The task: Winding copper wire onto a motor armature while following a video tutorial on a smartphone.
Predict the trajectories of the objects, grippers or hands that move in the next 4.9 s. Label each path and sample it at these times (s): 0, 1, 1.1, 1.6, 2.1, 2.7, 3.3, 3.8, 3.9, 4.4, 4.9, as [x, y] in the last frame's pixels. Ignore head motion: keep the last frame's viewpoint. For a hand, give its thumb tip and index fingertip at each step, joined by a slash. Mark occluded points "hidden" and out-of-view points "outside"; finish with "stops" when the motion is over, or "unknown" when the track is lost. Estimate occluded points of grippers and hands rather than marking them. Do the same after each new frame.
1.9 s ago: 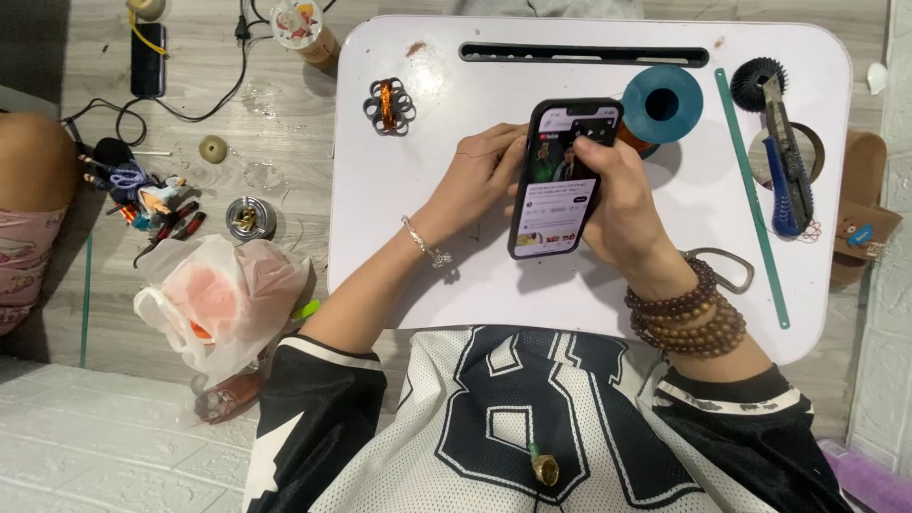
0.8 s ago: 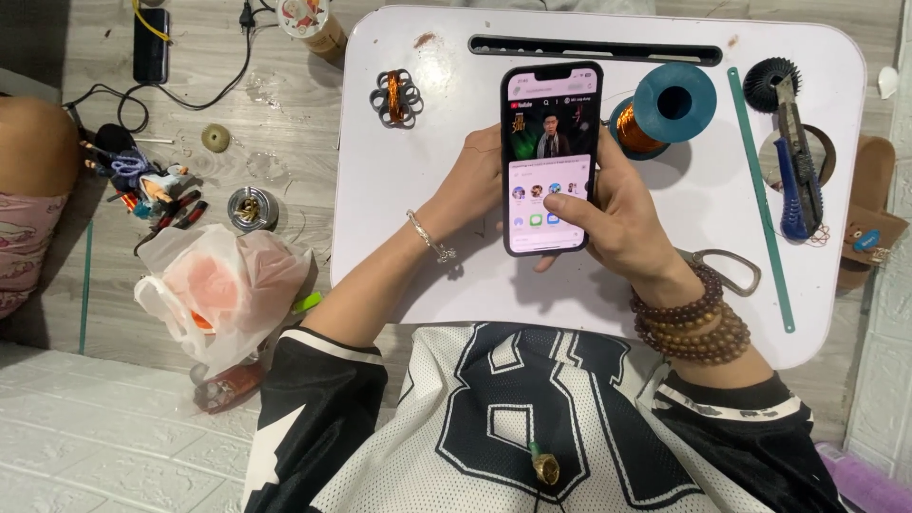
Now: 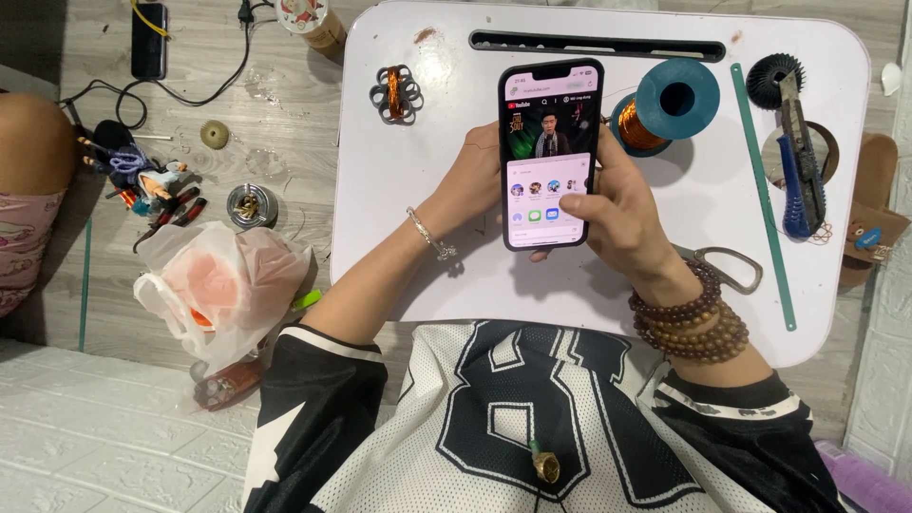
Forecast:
black smartphone with lit screen: [550, 154] [557, 167] [556, 163] [552, 160] [556, 166] [556, 157] [612, 141] [638, 143] stops
left hand: [538, 141]/[536, 157] [541, 134]/[551, 148] [542, 134]/[550, 149] [540, 140]/[540, 154] [536, 133]/[545, 148] [543, 134]/[545, 148] [532, 124]/[549, 121] stops
right hand: [567, 197]/[554, 126] [573, 160]/[559, 124] [570, 159]/[554, 125] [556, 174]/[553, 118] [569, 178]/[560, 122] [588, 172]/[562, 113] [616, 187]/[622, 104] [650, 162]/[646, 108] [655, 161]/[648, 109] [638, 179]/[644, 114] [644, 190]/[647, 109]

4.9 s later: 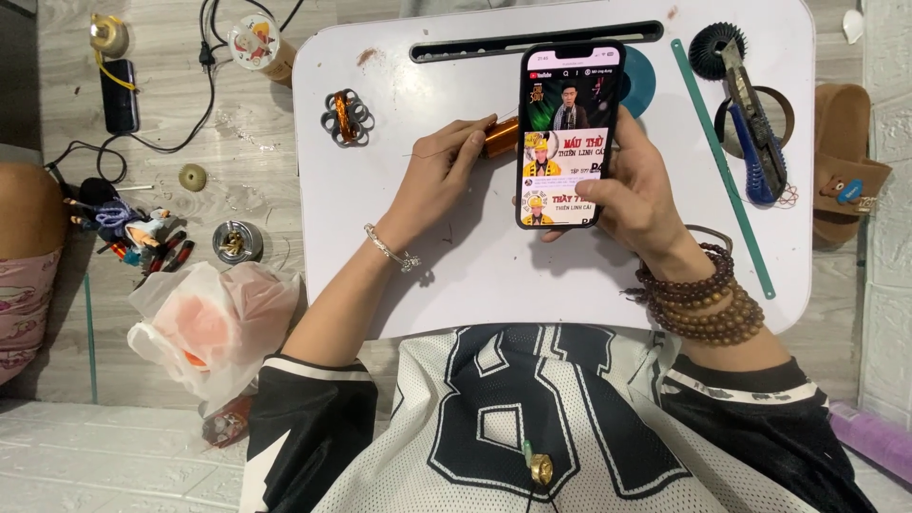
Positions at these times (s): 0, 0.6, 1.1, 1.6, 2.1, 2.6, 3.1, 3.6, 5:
right hand: [579, 182]/[572, 100] [574, 190]/[567, 102] [571, 197]/[569, 103] [571, 198]/[570, 109] [572, 198]/[573, 109] [574, 195]/[577, 107] [597, 169]/[575, 102] [594, 167]/[576, 101] [575, 199]/[576, 115]

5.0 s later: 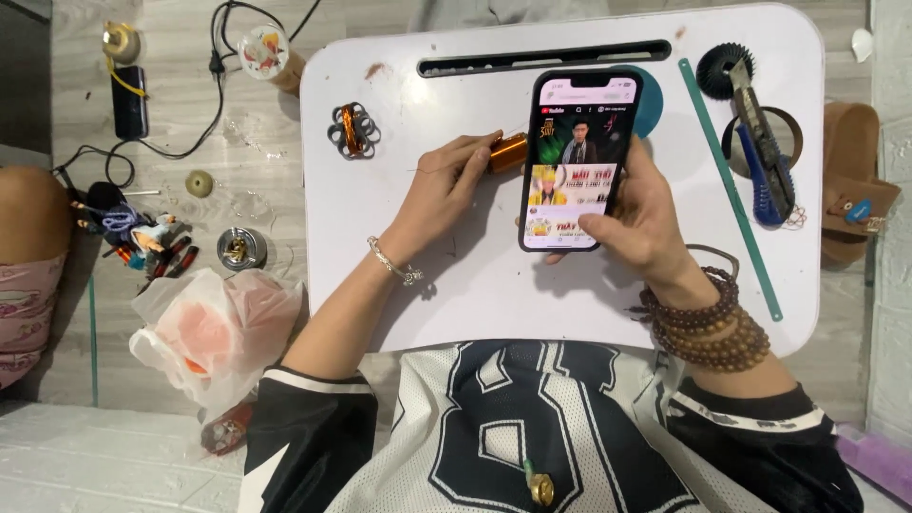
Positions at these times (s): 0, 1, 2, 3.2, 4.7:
black smartphone with lit screen: [580, 160] [576, 161] [575, 162] [577, 161] outside
right hand: [581, 219]/[584, 136] [581, 216]/[583, 125] [581, 211]/[582, 129] [580, 205]/[585, 128] outside

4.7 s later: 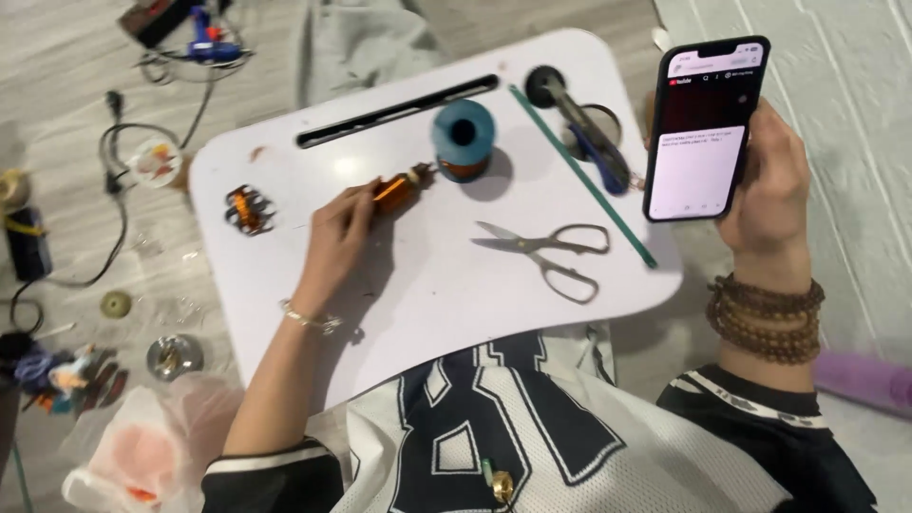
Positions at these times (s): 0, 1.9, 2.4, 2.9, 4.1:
copper-wound motor armature: [395, 194] [382, 184] [373, 196] [378, 197] [381, 194]
left hand: [372, 194]/[385, 185] [357, 195]/[369, 173] [349, 202]/[365, 184] [344, 217]/[364, 186] [343, 211]/[366, 182]

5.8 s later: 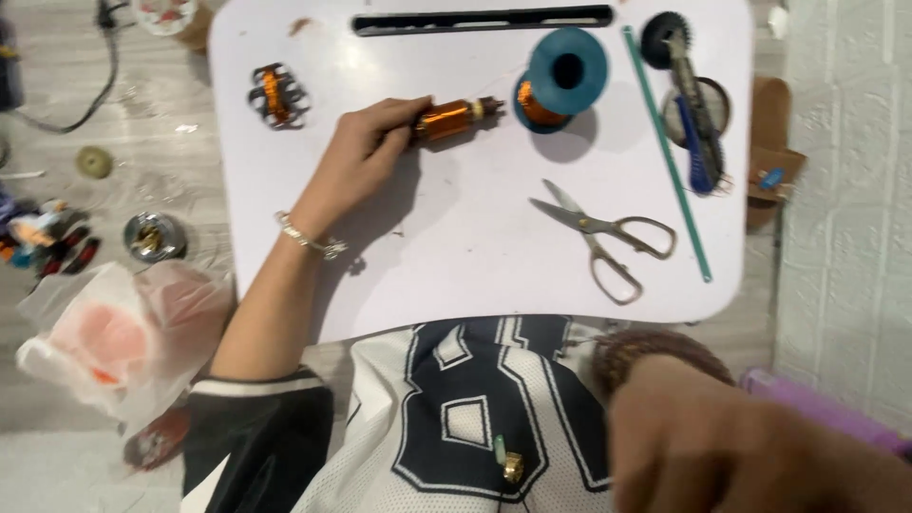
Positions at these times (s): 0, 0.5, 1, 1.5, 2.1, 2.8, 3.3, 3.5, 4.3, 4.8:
metal scissors: [594, 229] [594, 229] [593, 231] [596, 225] [533, 202] [500, 164] [500, 160] [510, 162] [513, 162] [505, 163]
left hand: [402, 128]/[433, 102] [404, 125]/[436, 97] [397, 129]/[428, 103] [395, 135]/[433, 105] [392, 133]/[431, 105] [391, 133]/[430, 101] [385, 123]/[418, 108] [385, 129]/[417, 127] [388, 127]/[422, 120] [388, 122]/[424, 109]
right hand: [24, 487]/[19, 498] [478, 322]/[471, 317] [612, 269]/[632, 227] [603, 266]/[623, 241] [527, 249]/[561, 205] [507, 203]/[535, 168] [504, 195]/[540, 162] [513, 195]/[546, 164] [518, 194]/[548, 162] [511, 196]/[544, 166]

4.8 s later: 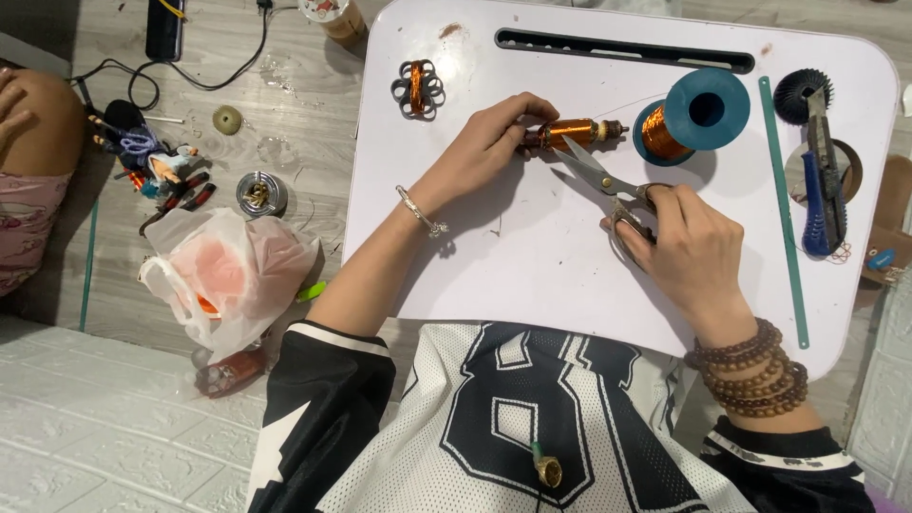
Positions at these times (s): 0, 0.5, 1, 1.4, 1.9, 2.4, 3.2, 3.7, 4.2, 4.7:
copper-wound motor armature: [570, 134] [571, 135] [569, 134] [572, 134] [568, 143] [569, 148] [590, 149] [575, 172] [582, 173] [572, 175]
metal scissors: [610, 185] [608, 183] [603, 180] [607, 170] [618, 190] [625, 202] [641, 200] [631, 179] [628, 169] [639, 204]
left hand: [517, 126]/[553, 120] [517, 126]/[552, 119] [516, 124]/[552, 117] [518, 130]/[557, 120] [525, 112]/[565, 124] [585, 139]/[573, 144] [579, 163]/[580, 131] [578, 172]/[581, 131] [583, 162]/[584, 134] [596, 189]/[589, 149]
right hand: [612, 217]/[653, 194] [609, 214]/[650, 194] [609, 213]/[648, 202] [613, 200]/[652, 181] [615, 229]/[646, 205] [629, 240]/[653, 215] [635, 242]/[664, 217] [591, 221]/[637, 191] [579, 205]/[615, 181] [588, 202]/[632, 183]

